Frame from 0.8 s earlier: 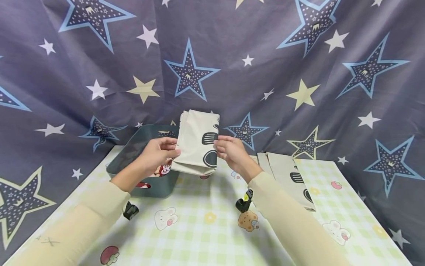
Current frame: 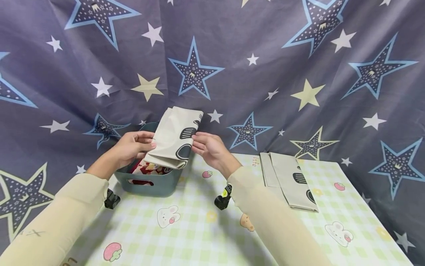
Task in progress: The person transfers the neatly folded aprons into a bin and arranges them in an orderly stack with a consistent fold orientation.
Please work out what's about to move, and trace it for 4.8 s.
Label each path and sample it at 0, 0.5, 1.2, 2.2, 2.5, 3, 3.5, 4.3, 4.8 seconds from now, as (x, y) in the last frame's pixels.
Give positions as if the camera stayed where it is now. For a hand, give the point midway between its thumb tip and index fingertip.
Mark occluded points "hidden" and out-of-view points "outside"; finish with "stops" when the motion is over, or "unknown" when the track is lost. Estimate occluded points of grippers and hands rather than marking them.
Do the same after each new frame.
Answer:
folded cream apron with black utensil print: (175, 137) (162, 139) (160, 157) stops
left hand: (153, 140) (143, 141) (134, 142) (151, 144) (164, 144) (189, 143) (213, 148) (235, 159) (246, 170)
right hand: (190, 135) (179, 135) (180, 139) (194, 142) (205, 144) (227, 147) (254, 152) (290, 160) (299, 173)

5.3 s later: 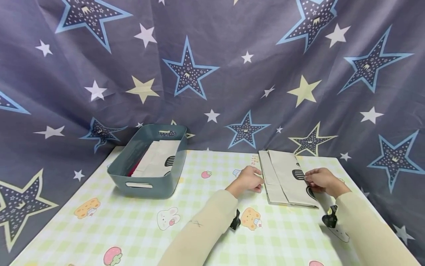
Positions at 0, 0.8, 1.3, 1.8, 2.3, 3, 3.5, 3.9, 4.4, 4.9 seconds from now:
folded cream apron with black utensil print: (287, 177) (286, 177) (285, 175) (283, 171) (274, 165) (261, 159) (251, 154) (242, 151) (229, 147) (212, 146)
left hand: (257, 177) (261, 176) (263, 173) (258, 170) (248, 164) (234, 158) (225, 153) (217, 150) (204, 147) (188, 145)
right hand: (299, 176) (294, 178) (292, 173) (289, 166) (281, 159) (270, 153) (262, 150) (254, 147) (242, 144) (227, 143)

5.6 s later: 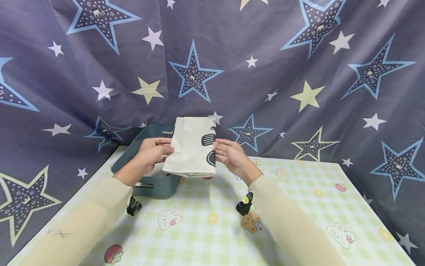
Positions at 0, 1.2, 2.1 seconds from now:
folded cream apron with black utensil print: (193, 146) (159, 143) (159, 156)
left hand: (170, 144) (139, 141) (134, 143)
right hand: (209, 142) (177, 142) (178, 145)

